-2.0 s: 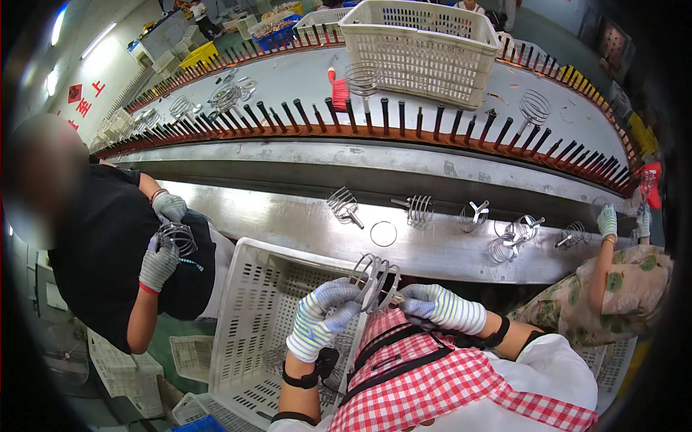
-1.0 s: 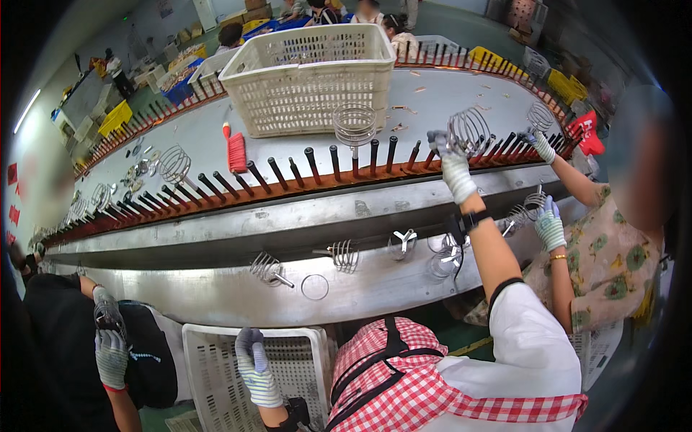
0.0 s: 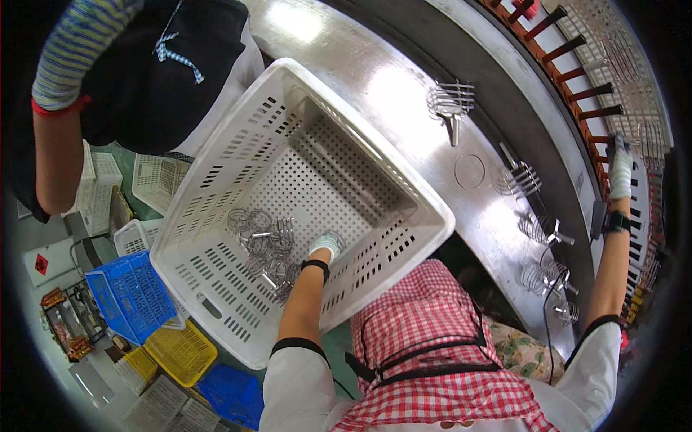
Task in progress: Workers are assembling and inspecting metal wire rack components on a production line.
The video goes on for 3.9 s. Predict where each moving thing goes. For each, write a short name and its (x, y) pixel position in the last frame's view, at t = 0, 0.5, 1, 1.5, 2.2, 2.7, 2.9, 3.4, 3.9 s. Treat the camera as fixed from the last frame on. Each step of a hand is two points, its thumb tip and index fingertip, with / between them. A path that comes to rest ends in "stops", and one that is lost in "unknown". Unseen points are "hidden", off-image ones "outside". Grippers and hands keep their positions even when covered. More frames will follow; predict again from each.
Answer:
spiral metal wire rack: (328, 242) (320, 226) (357, 253) (419, 252) (463, 245) (647, 263) (646, 224) (638, 172) (631, 171)
spiral metal wire rack: hidden hidden hidden (264, 231) (274, 232) (328, 238) (434, 231) (534, 211) (532, 241)
spiral metal wire rack: hidden hidden hidden hidden hidden hidden (625, 356) (607, 271) (590, 289)
spiral metal wire rack: hidden hidden hidden hidden hidden hidden (473, 261) (539, 222) (538, 244)
left hand: (335, 245)/(333, 240) (305, 244)/(307, 240) (262, 245)/(260, 234) (281, 240)/(282, 230) (265, 244)/(263, 228) (333, 284)/(334, 257) (430, 276)/(416, 254) (533, 235)/(531, 222) (535, 256)/(532, 245)
right hand: (612, 143)/(611, 138) (404, 266)/(402, 239) (379, 283)/(383, 272) (419, 289)/(422, 287) (457, 287)/(444, 281) (636, 248)/(628, 241) (634, 206)/(631, 205) (626, 184)/(622, 183) (562, 265)/(568, 254)

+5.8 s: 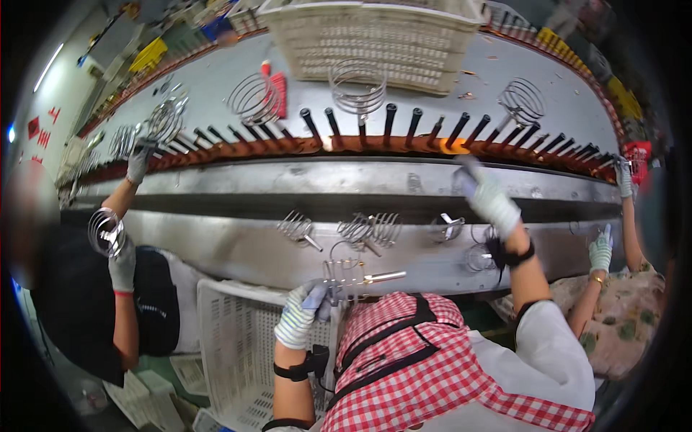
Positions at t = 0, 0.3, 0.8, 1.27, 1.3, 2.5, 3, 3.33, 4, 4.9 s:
spiral metal wire rack: (346, 279) (349, 287) (361, 287) (569, 134) (570, 127) hidden hidden hidden hidden hidden
spiral metal wire rack: hidden hidden hidden hidden hidden (313, 391) (274, 380) (298, 388) (420, 347) (478, 316)
spiral metal wire rack: hidden hidden hidden hidden hidden (331, 394) (298, 402) (308, 427) (372, 375) (432, 354)
left hand: (323, 284)/(335, 292) (314, 290)/(331, 293) (331, 316)/(329, 303) (295, 305)/(290, 290) (296, 306)/(291, 290) (321, 389)/(319, 389) (289, 392)/(288, 388) (301, 409)/(304, 399) (385, 358)/(386, 347) (442, 323)/(439, 308)
right hand: (464, 179)/(464, 163) (384, 303)/(380, 289) (392, 307)/(387, 314) (537, 136)/(531, 130) (532, 128)/(528, 123) (364, 323)/(362, 306) (330, 370)/(327, 353) (333, 382)/(320, 366) (434, 353)/(416, 360) (495, 317)/(477, 328)

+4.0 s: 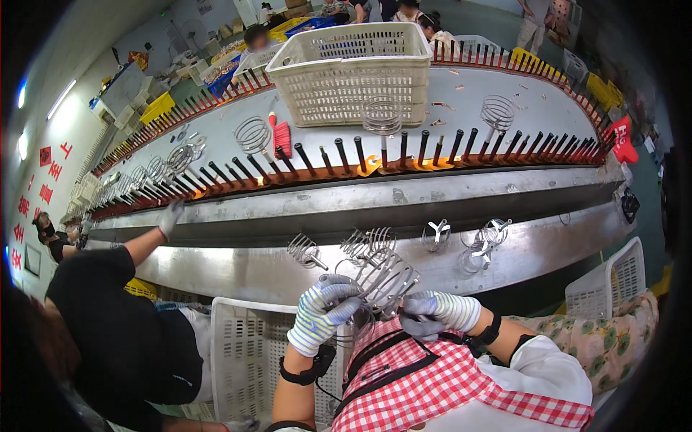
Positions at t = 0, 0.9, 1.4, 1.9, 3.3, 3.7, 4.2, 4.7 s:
white perforated plastic crate: (265, 362) (265, 362) (265, 362) (265, 362) (265, 362) (341, 387) (350, 393) outside
spiral metal wire rack: (386, 281) (447, 260) (559, 131) (496, 121) hidden hidden hidden hidden
spiral metal wire rack: (348, 326) (412, 310) (419, 310) (411, 291) hidden hidden hidden hidden
left hand: (358, 305)/(358, 293) (415, 276)/(407, 260) (395, 297)/(374, 273) (386, 283)/(382, 283) (344, 426)/(343, 425) outside outside outside
right hand: (408, 299)/(396, 317) (472, 266)/(459, 286) (534, 137)/(531, 134) (482, 167)/(482, 159) (484, 175)/(484, 168) (421, 281)/(416, 264) (402, 282)/(392, 279) (361, 313)/(348, 315)

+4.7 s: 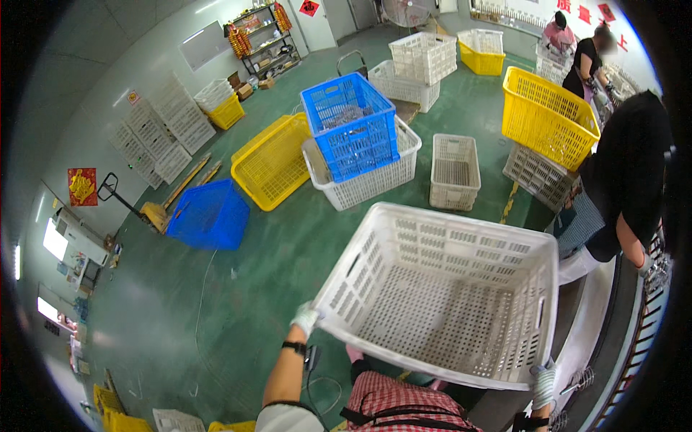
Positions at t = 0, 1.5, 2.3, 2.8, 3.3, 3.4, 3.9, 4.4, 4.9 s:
white perforated plastic crate: (443, 294) (272, 206) hidden hidden hidden hidden hidden hidden hidden
blue crate of wire racks: (349, 124) (347, 109) (367, 144) (376, 152) (400, 196) (411, 216) (458, 326) (473, 360) (520, 324)
left hand: (323, 312)/(324, 302) (271, 188)/(275, 191) (327, 120)/(327, 126) (342, 120)/(344, 120) (390, 119)/(396, 117) (392, 132)/(398, 130) (405, 213)/(410, 210) (409, 281)/(409, 272) (456, 269)/(455, 263)
right hand: (535, 369)/(539, 356) (356, 137)/(364, 149) (366, 158)/(374, 165) (367, 171)/(376, 176) (366, 241)/(379, 249) (374, 267)/(390, 275) (431, 421)/(443, 426) outside (528, 413)/(535, 419)

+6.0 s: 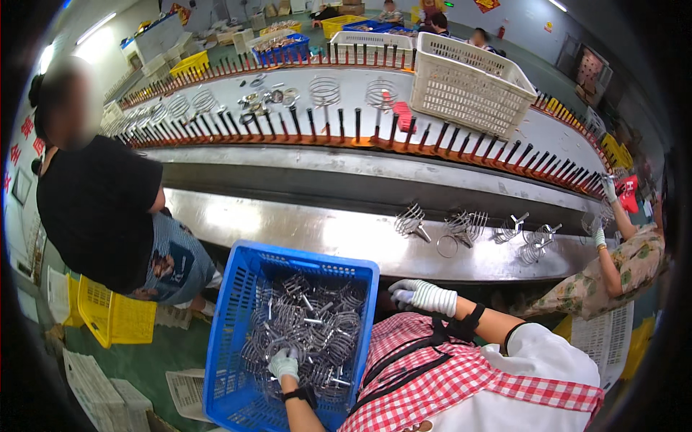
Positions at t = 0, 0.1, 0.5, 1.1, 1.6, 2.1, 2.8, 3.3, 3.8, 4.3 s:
spiral metal wire rack: (285, 351) (282, 354) (340, 252) (431, 143) (421, 99) (393, 101) (393, 101) (393, 101) hidden hidden
spiral metal wire rack: hidden hidden hidden hidden hidden hidden hidden (301, 328) (297, 308) (434, 172)
left hand: (292, 351)/(285, 351) (288, 348)/(281, 349) (318, 272)/(321, 276) (346, 220)/(337, 203) (304, 276)/(300, 275) (289, 334)/(281, 333) (289, 319)/(287, 319) (269, 347)/(256, 343) (264, 370)/(256, 367) (265, 285)/(261, 284)
right hand: (396, 295)/(391, 291) (388, 293)/(382, 291) (369, 278)/(357, 259) (416, 184)/(414, 193) (420, 136)/(420, 135) (384, 156)/(387, 148) (333, 306)/(332, 298) (315, 329)/(317, 329) (316, 319)/(318, 316) (423, 198)/(417, 195)

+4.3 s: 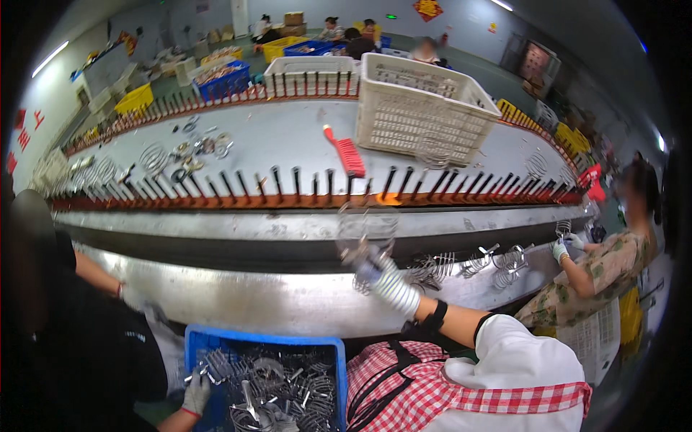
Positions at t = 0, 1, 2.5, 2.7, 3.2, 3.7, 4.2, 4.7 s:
spiral metal wire rack: (368, 225) (330, 159) hidden hidden hidden hidden hidden hidden
spiral metal wire rack: hidden (282, 364) (451, 247) (452, 249) (525, 182) (471, 175) (466, 168) (466, 168)
left hand: (214, 367)/(211, 365) (284, 367)/(277, 358) (382, 307)/(379, 299) (377, 304)/(370, 293) (362, 294)/(336, 273) (317, 354)/(301, 343) (311, 376)/(313, 380) (318, 382)/(323, 384)
right hand: (358, 264)/(350, 259) (390, 172)/(393, 169) (421, 295)/(408, 313) (424, 294)/(410, 314) (474, 253)/(463, 255) (453, 201)/(454, 199) (421, 267)/(417, 256) (379, 345)/(365, 332)

